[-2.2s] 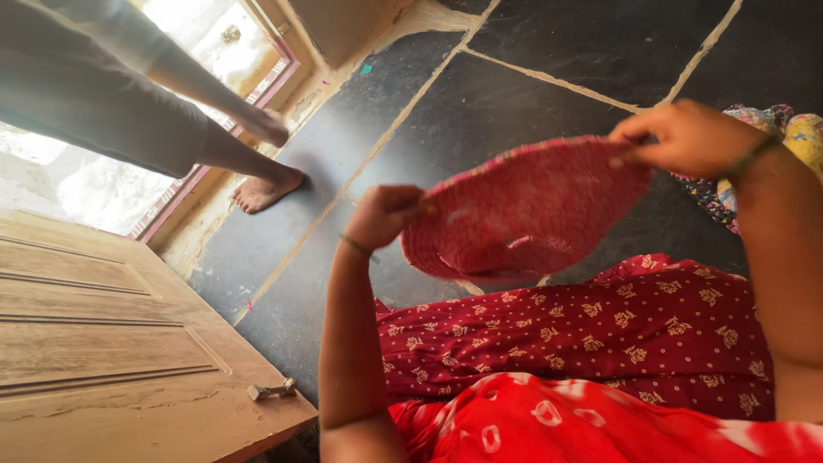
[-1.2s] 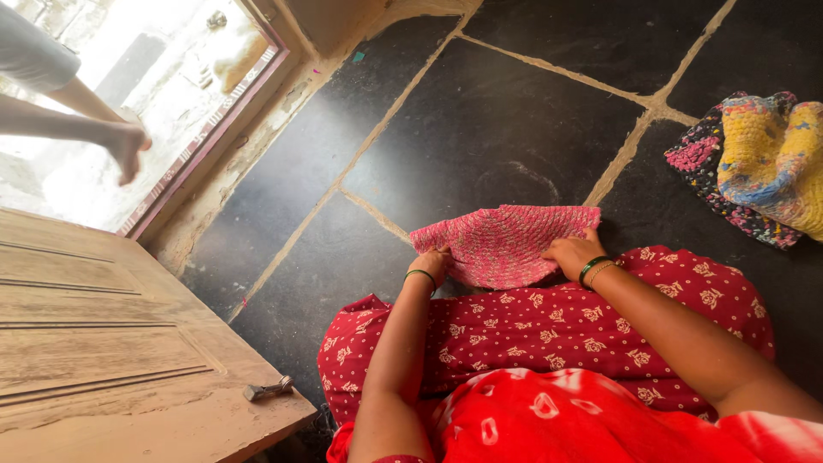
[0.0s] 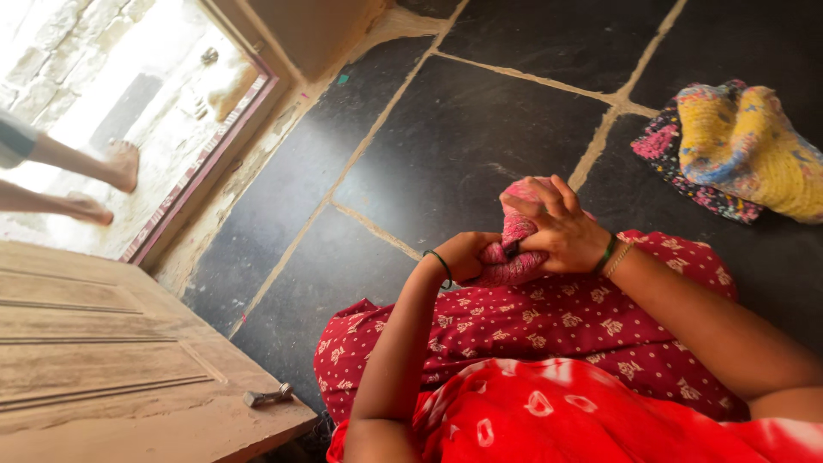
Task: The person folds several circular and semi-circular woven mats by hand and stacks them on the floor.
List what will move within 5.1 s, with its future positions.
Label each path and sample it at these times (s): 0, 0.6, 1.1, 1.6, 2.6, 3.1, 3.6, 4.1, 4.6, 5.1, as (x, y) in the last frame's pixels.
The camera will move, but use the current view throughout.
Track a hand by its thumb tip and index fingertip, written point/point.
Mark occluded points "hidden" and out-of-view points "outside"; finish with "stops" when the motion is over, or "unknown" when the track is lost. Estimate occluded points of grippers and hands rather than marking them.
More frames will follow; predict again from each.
pink woven round mat: (517, 234) outside (778, 252) stops
yellow round mat with blue center: (746, 149) (746, 149) (758, 151) (667, 113) (491, 244) (484, 191) (476, 195) (506, 170) (522, 173) (495, 208)
left hand: (490, 264)/(512, 240) (447, 251)/(442, 252) (455, 254)/(451, 254) (442, 245)/(446, 250) (434, 228)/(448, 227) (418, 245)/(413, 241) (424, 240)/(399, 237) (431, 226)/(417, 204) (365, 213)/(374, 216) (408, 204)/(405, 201)
right hand: (528, 268)/(528, 252) outside (760, 192)/(786, 202) (655, 151)/(665, 144) (529, 191)/(508, 190) (587, 183)/(574, 175) (528, 174)/(532, 169) (531, 116)/(522, 104) (631, 97)/(625, 72) (571, 154)/(567, 148)

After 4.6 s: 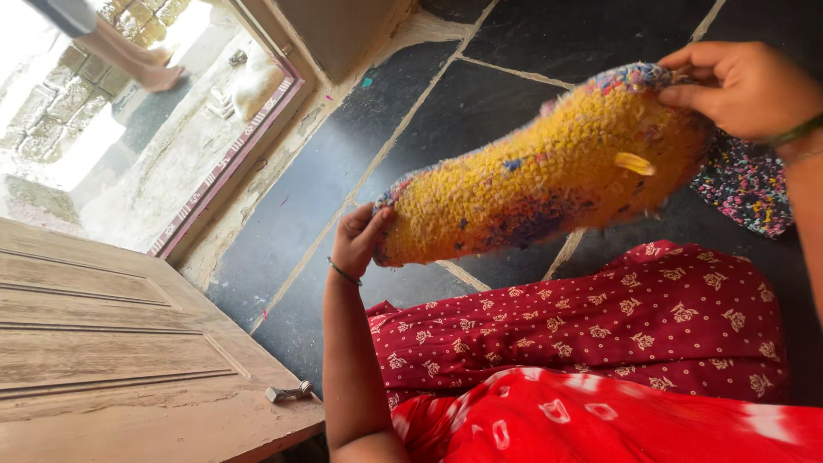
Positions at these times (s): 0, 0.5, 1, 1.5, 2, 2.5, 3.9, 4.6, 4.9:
yellow round mat with blue center: (547, 174) (515, 207) (522, 230) (525, 236) (536, 228) (497, 215) outside stops
black multicolor speckled round mat: (748, 186) (748, 186) (748, 186) (748, 186) (748, 186) (748, 186) (757, 146) (612, 187) (572, 227)
left hand: (387, 211)/(395, 214) (427, 202)/(423, 199) (443, 267)/(447, 260) (485, 224)/(462, 201) (491, 218)/(481, 218) (468, 206)/(469, 187) (462, 235)/(461, 234) (474, 233)/(478, 235) (484, 242)/(478, 234)
right hand: (665, 97)/(659, 71) (595, 155)/(591, 148) (616, 222)/(605, 218) (591, 212)/(601, 209) (587, 204)/(595, 167) (549, 255)/(545, 245) (809, 184)/outside (573, 238)/(559, 221) (548, 289)/(543, 271)

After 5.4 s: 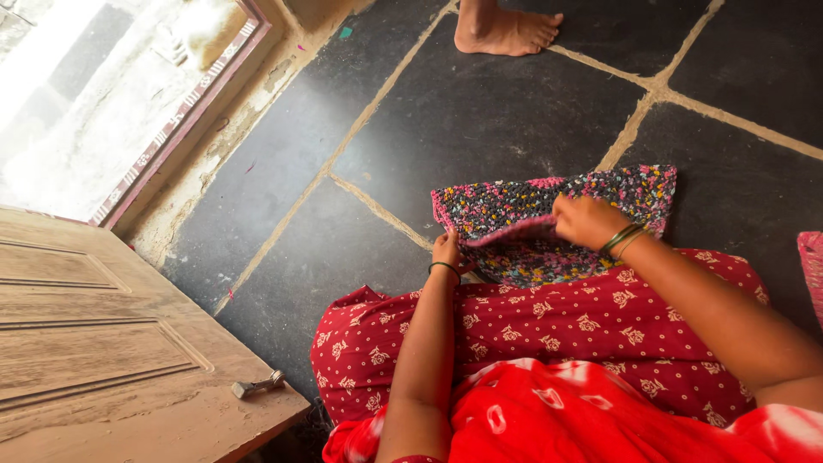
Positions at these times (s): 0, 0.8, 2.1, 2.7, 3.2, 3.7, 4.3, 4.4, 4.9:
black multicolor speckled round mat: (553, 221) (507, 175) (535, 206) (630, 185) (511, 181) (511, 188) (511, 194) (510, 193) (503, 190)
left hand: (455, 228)/(456, 233) (437, 237)/(420, 235) (400, 152)/(400, 141) (350, 187)/(357, 164) (405, 144)/(402, 144) (432, 236)/(433, 226) (435, 228)/(415, 227) (436, 232)/(414, 228) (455, 239)/(442, 233)
right hand: (559, 218)/(559, 214) (575, 152)/(590, 132) (642, 97)/(637, 93) (754, 64)/(739, 64) (587, 101)/(586, 93) (593, 203)/(587, 196) (580, 189)/(587, 192) (579, 185)/(586, 185) (546, 164)/(546, 156)

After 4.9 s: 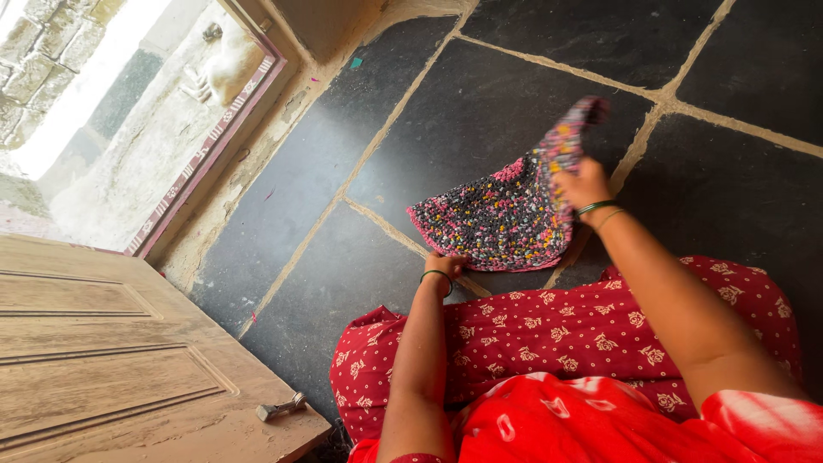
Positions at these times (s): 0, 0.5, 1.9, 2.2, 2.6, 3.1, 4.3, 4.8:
yellow round mat with blue center: hidden hidden outside outside (791, 114) (545, 232) (534, 178) (525, 181)
black multicolor speckled round mat: (509, 208) (471, 222) (778, 180) stops
left hand: (466, 256)/(454, 249) (472, 257)/(456, 257) (477, 254)/(468, 258) (475, 250)/(473, 251) (482, 249)/(479, 251) (495, 252)/(485, 248) (461, 234)/(460, 242) (486, 241)/(472, 219)
right hand: (554, 179)/(553, 171) (498, 228)/(497, 215) (810, 227)/outside outside (780, 163)/(806, 146) (553, 236)/(568, 208) (543, 247)/(529, 244) (540, 257)/(544, 240)

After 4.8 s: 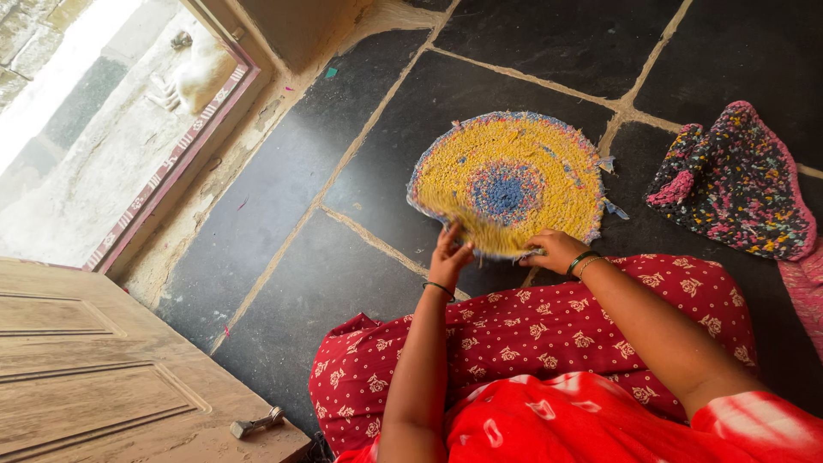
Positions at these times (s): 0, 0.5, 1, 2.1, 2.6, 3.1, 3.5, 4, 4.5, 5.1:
yellow round mat with blue center: (507, 186) (491, 190) (491, 189) (477, 191) (503, 186) (515, 216) (496, 192) (501, 225) (502, 228) (511, 220)
left hand: (470, 246)/(457, 225) (442, 241)/(420, 240) (443, 242)/(423, 243) (455, 247)/(445, 247) (370, 187)/(364, 176) (376, 220)/(377, 208) (410, 178)/(408, 172) (434, 259)/(441, 252) (445, 258)/(420, 239) (457, 269)/(437, 248)
right hand: (523, 260)/(526, 244) (545, 250)/(555, 247) (558, 228)/(569, 230) (517, 159)/(510, 139) (535, 120)/(520, 106) (619, 148)/(604, 133) (566, 138)/(563, 131) (583, 228)/(567, 226) (563, 213)/(570, 216) (566, 204)/(570, 197)

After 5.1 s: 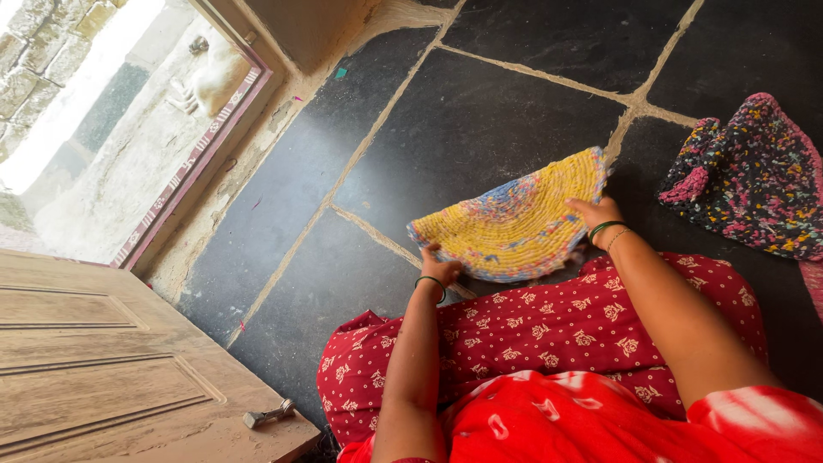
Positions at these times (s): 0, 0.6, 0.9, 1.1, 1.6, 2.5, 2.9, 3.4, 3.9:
yellow round mat with blue center: (514, 219) (517, 224) (464, 237) (463, 248) (466, 259) (485, 257) (628, 191) outside outside
black multicolor speckled round mat: (750, 177) (750, 177) (750, 177) (750, 177) (750, 177) (750, 177) (750, 177) (750, 177) (759, 158)
left hand: (461, 268)/(441, 247) (496, 214)/(499, 213) (421, 215)/(435, 219) (402, 227)/(419, 233) (450, 266)/(438, 242) (508, 274)/(495, 259) (446, 237)/(433, 229) (440, 242)/(430, 239) (441, 245)/(432, 242)
right hand: (569, 201)/(574, 195) (559, 208)/(555, 203) (486, 254)/(473, 229) (463, 289)/(448, 267) (485, 252)/(494, 210) (504, 281)/(493, 245) (631, 194)/(650, 169) outside (744, 228)/(770, 215)

